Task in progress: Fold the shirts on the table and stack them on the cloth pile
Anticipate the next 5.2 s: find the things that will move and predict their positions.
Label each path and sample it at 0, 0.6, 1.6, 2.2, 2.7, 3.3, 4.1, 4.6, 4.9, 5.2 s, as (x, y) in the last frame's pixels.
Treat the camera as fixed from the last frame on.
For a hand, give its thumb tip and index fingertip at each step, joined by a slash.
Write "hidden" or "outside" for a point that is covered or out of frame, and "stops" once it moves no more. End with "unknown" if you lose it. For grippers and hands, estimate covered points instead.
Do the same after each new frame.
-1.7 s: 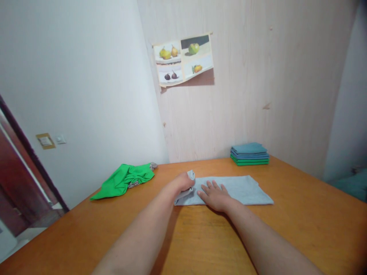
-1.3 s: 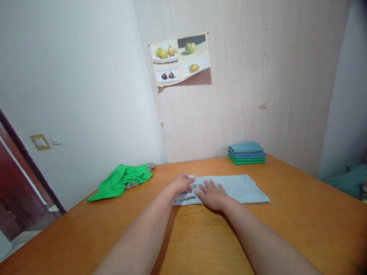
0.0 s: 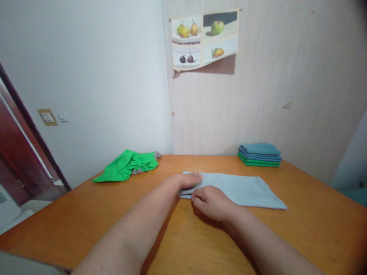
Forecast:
light gray shirt: (231, 189) (232, 190) (226, 188) (230, 189) (229, 188) (215, 186) (212, 187) stops
right hand: (198, 199)/(197, 207) (184, 206)/(182, 199) (249, 173)/(250, 181) (259, 189)/(265, 187) (258, 183)/(261, 184) (224, 181)/(226, 179) (216, 178)/(217, 178) (216, 176)/(218, 174) (242, 181)/(247, 189) (236, 188)/(248, 201)

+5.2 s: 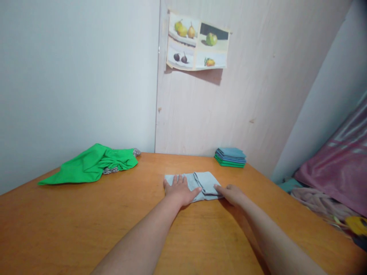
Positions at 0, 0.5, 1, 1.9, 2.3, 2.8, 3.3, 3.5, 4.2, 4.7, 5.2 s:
light gray shirt: (195, 185) (193, 187) (182, 179) (178, 184) (180, 185) (183, 189) (183, 187) (183, 187) (182, 189) (183, 189) (185, 194)
left hand: (201, 188)/(186, 178) (194, 197)/(186, 187) (192, 199)/(191, 184) (173, 207)/(180, 193) (167, 177)/(169, 172) (175, 188)/(176, 181) (183, 199)/(181, 188) (181, 207)/(179, 187) (180, 195)/(182, 190) (177, 192)/(175, 190) (167, 183)/(170, 185)
right hand: (215, 186)/(224, 197) (214, 186)/(218, 190) (192, 190)/(190, 180) (183, 205)/(176, 200) (180, 212)/(173, 201) (205, 194)/(201, 188) (195, 195)/(194, 190) (195, 194)/(193, 190) (198, 201)/(194, 196) (202, 196)/(198, 194) (202, 197)/(199, 188)

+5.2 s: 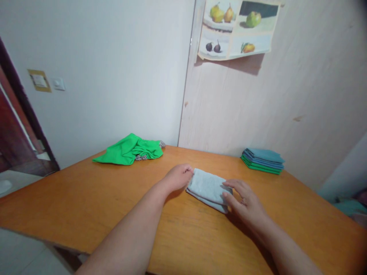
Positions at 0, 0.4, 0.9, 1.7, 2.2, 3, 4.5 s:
light gray shirt: (209, 189) (209, 188) (210, 190) (211, 184) (229, 180) outside outside
left hand: (191, 176)/(193, 178) (193, 180)/(190, 184) (195, 179)/(196, 174) (214, 209)/(225, 191) (229, 194)/(225, 175) outside/(252, 250) outside/(233, 252)
right hand: (227, 196)/(223, 186) (224, 200)/(217, 186) (231, 195)/(221, 186) (226, 211)/(228, 212) (254, 196)/(248, 195) outside outside

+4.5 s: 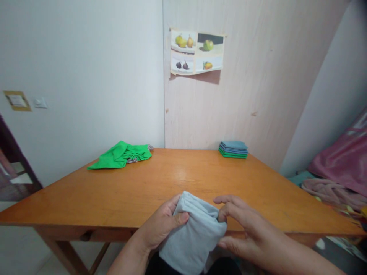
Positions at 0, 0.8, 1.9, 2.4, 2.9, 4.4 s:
light gray shirt: (193, 233) (196, 234) (195, 240) (194, 243) (195, 243) (198, 235)
left hand: (189, 217)/(196, 200) (191, 226)/(196, 208) (207, 230)/(207, 213) (198, 211)/(205, 216) (200, 216)/(209, 215) (192, 222)/(191, 207)
right hand: (224, 243)/(224, 229) (216, 246)/(222, 242) (213, 233)/(211, 221) (212, 237)/(211, 232) (212, 233)/(212, 231) (220, 235)/(218, 228)

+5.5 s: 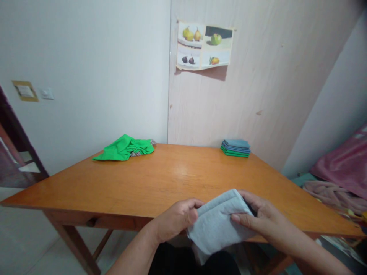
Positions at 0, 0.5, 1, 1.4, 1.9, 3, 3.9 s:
light gray shirt: (217, 225) (223, 224) (213, 226) (210, 225) (208, 219) (202, 203) (194, 185)
left hand: (199, 217)/(209, 212) (206, 219)/(205, 215) (222, 213)/(216, 204) (219, 215)/(217, 200) (205, 199)/(207, 191) (191, 174)/(198, 174) (214, 207)/(209, 191)
right hand: (234, 217)/(228, 207) (236, 208)/(228, 203) (223, 221)/(220, 206) (226, 222)/(225, 216) (229, 216)/(228, 212) (214, 203)/(207, 196) (227, 195)/(224, 197)

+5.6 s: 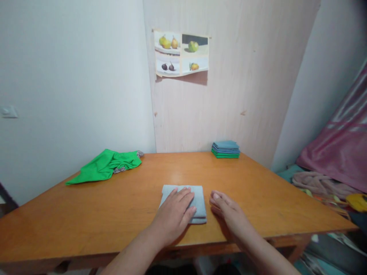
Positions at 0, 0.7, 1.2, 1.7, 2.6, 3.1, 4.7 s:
light gray shirt: (186, 203) (182, 218) (181, 213) (198, 194) (222, 195) (224, 202) (232, 173)
left hand: (195, 211)/(198, 197) (193, 263)/(200, 220) (180, 235)/(193, 211) (183, 179)/(179, 173) (202, 199)/(205, 199) (201, 194)/(201, 189) unknown
right hand: (215, 195)/(209, 193) (209, 252)/(200, 271) (207, 243)/(194, 250) unknown

